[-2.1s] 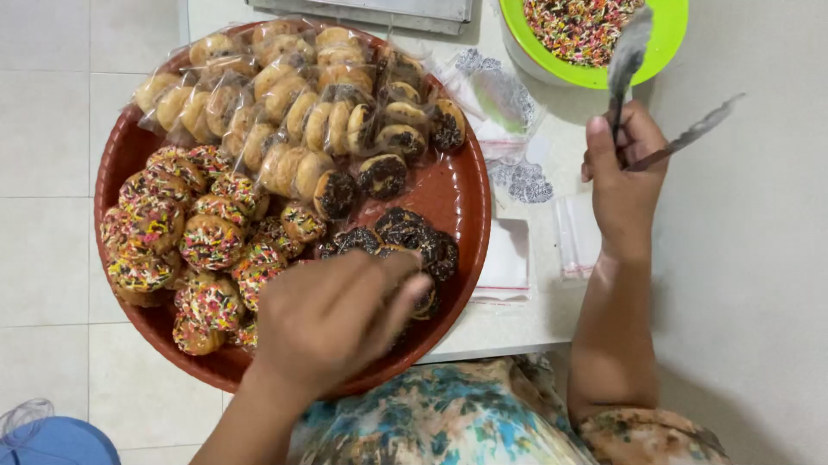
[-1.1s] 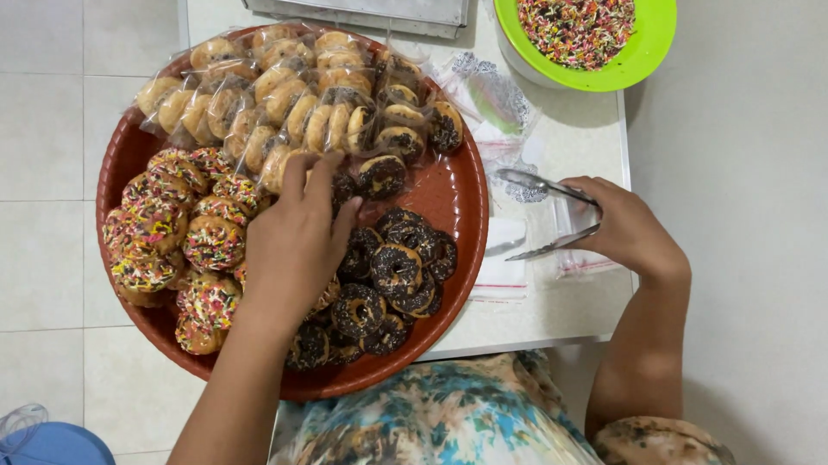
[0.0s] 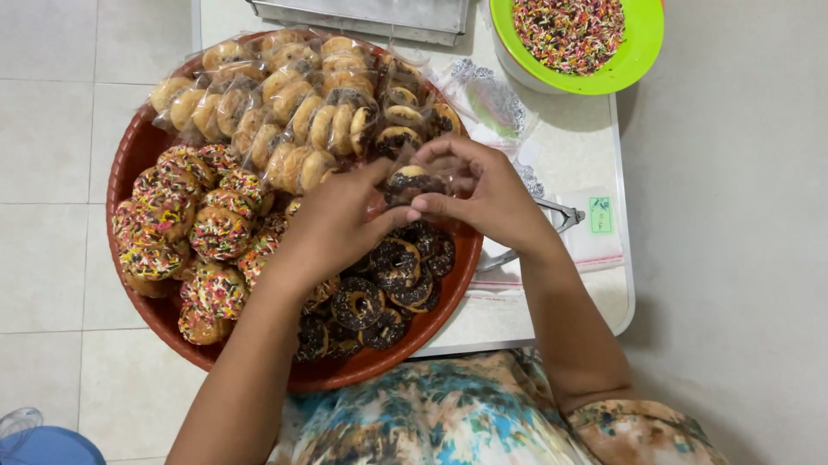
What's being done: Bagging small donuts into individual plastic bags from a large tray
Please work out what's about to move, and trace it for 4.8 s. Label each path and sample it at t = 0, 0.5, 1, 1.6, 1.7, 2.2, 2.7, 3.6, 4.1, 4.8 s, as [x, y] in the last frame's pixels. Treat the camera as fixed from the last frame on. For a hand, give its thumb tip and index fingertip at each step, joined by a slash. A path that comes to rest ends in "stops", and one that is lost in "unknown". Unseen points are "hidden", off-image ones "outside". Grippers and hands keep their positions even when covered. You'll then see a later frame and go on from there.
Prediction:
bagged chocolate donut: [414, 187] [400, 186] [396, 189] [392, 184] [393, 182] [396, 182] [394, 183] [397, 174] stops
left hand: [418, 219]/[399, 177] [404, 211]/[393, 188] [399, 206]/[390, 178] [395, 210]/[383, 187] [399, 203]/[380, 186] [400, 202]/[384, 186] [401, 206]/[380, 193] [403, 197]/[385, 184] stops
right hand: [411, 205]/[415, 160] [530, 101]/[533, 96] [494, 119]/[520, 102] [506, 120]/[516, 96] [494, 119]/[503, 104] [527, 97]/[525, 111] [511, 99]/[510, 112] stops

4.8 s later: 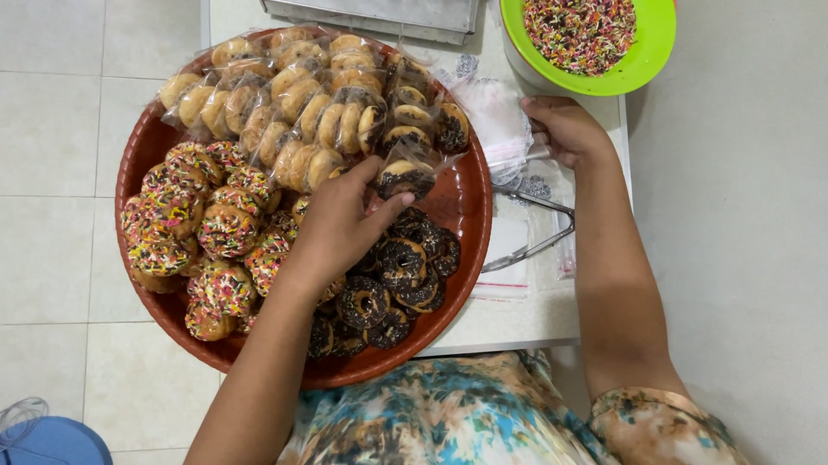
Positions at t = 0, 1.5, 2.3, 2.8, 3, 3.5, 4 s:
right hand: [521, 102]/[520, 111] [531, 126]/[520, 115] [536, 121]/[527, 111] [528, 124]/[521, 113] [523, 131]/[517, 114] [543, 125]/[551, 105] [583, 119]/[575, 116]

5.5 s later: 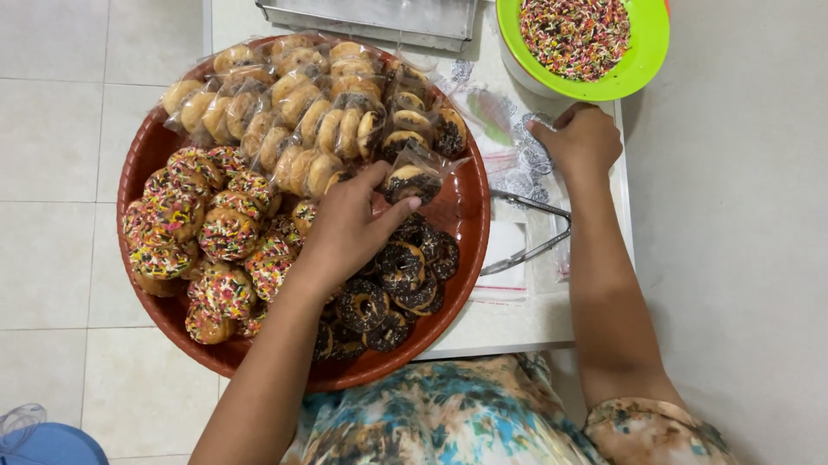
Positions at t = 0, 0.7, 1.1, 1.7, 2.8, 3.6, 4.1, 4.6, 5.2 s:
bagged chocolate donut: [413, 185] [412, 183] [421, 175] [441, 185] [445, 189] [448, 190] [451, 204] [446, 204] [445, 208]
round printed label: hidden [564, 135] [514, 114] [476, 169] [444, 182] [452, 191] [452, 213] stops
left hand: [419, 206]/[398, 196] [420, 204]/[395, 194] [424, 191]/[405, 159] [443, 199]/[420, 192] [435, 190]/[436, 190] [434, 188]/[429, 202] [442, 198]/[430, 189] [423, 184]/[417, 194] [423, 188]/[418, 195]
right hand: [533, 126]/[559, 130] [572, 138]/[573, 134] [526, 106]/[520, 101] [479, 162]/[481, 154] [456, 180]/[459, 171] [464, 172]/[462, 174] [464, 170]/[465, 182] [462, 162]/[472, 185] [422, 187]/[427, 188]

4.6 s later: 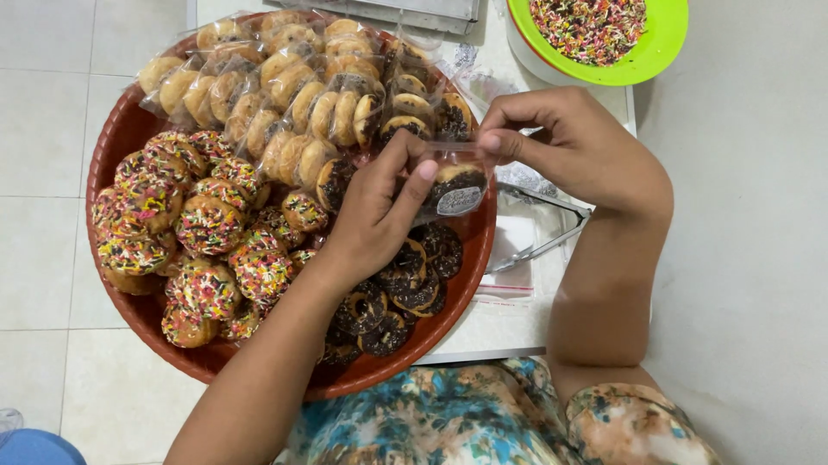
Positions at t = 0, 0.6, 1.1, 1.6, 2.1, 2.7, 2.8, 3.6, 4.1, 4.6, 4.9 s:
bagged chocolate donut: [457, 189] [454, 194] [447, 183] [446, 190] [447, 190] [445, 186] [444, 186] [441, 181] [441, 187] stops
right hand: [476, 140]/[485, 168] [430, 169]/[435, 171] [439, 152]/[445, 152] [434, 172]/[437, 165] [431, 167]/[441, 167] [428, 185]/[432, 170] [423, 183]/[438, 175] [436, 169]/[469, 171] [439, 162]/[461, 165] [443, 169]/[433, 153] [431, 185]/[434, 176]

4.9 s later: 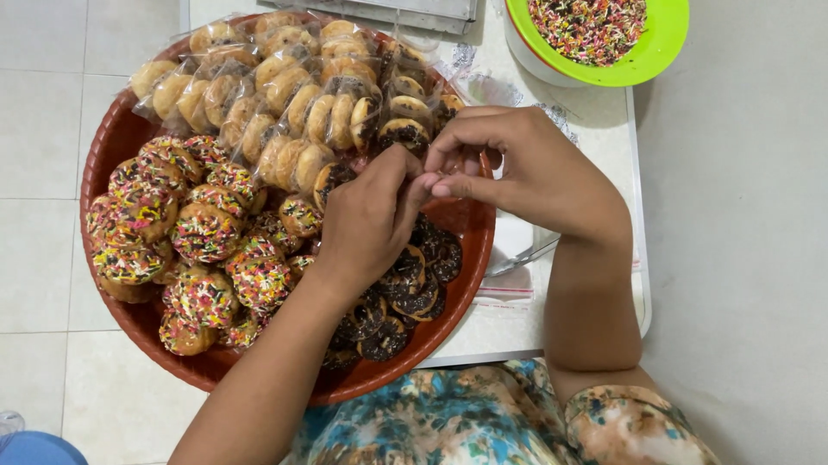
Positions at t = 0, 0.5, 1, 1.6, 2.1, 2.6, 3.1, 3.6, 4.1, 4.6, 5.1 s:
bagged chocolate donut: [437, 195] [437, 193] [440, 169] [427, 173] [423, 170] [435, 156] [447, 152] [451, 156] [443, 158] [445, 145] [438, 135]
round printed label: hidden hidden [446, 181] [430, 188] [428, 183] [440, 170] [452, 165] [451, 170] [443, 174] hidden hidden
left hand: [429, 179]/[412, 181] [429, 178]/[416, 179] [408, 166]/[401, 174] [381, 160]/[383, 168] [378, 157]/[378, 169] [388, 153]/[387, 164] [416, 136]/[412, 151] [420, 133]/[422, 146] [414, 143]/[409, 154] [423, 149]/[418, 156] [424, 153]/[413, 157]
right hand: [429, 192]/[431, 182] [427, 179]/[448, 178] [565, 28]/[565, 38] [477, 154]/[450, 124] [446, 139]/[456, 136] [457, 121]/[467, 115] [485, 137]/[478, 123] [487, 129]/[490, 135] [485, 137]/[476, 142] [489, 133]/[483, 141] [492, 134]/[490, 145]

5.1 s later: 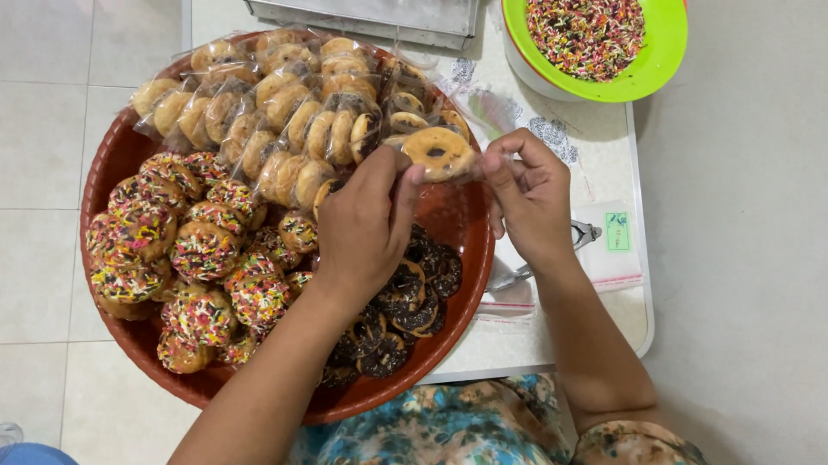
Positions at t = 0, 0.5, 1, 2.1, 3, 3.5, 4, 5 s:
bagged chocolate donut: [436, 154] [436, 152] [442, 146] [481, 205] [442, 206] [448, 213] stops
bagged chocolate donut: [452, 124] [452, 124] [452, 124] [452, 124] [452, 124] [477, 142] [447, 173] [445, 170]
round printed label: hidden hidden hidden [483, 198] [444, 205] [444, 205] hidden hidden
left hand: [421, 173]/[411, 176] [412, 167]/[405, 184] [405, 169]/[406, 188] [429, 192]/[457, 190] [410, 201]/[420, 183] [452, 205]/[418, 158] [456, 195]/[431, 202] [454, 190]/[428, 198]
right hand: [491, 152]/[488, 162] [484, 157]/[483, 171] [489, 158]/[489, 174] [497, 188]/[485, 173] [473, 144]/[480, 136] [536, 126]/[542, 125] [544, 142]/[549, 139] [547, 149]/[560, 127]

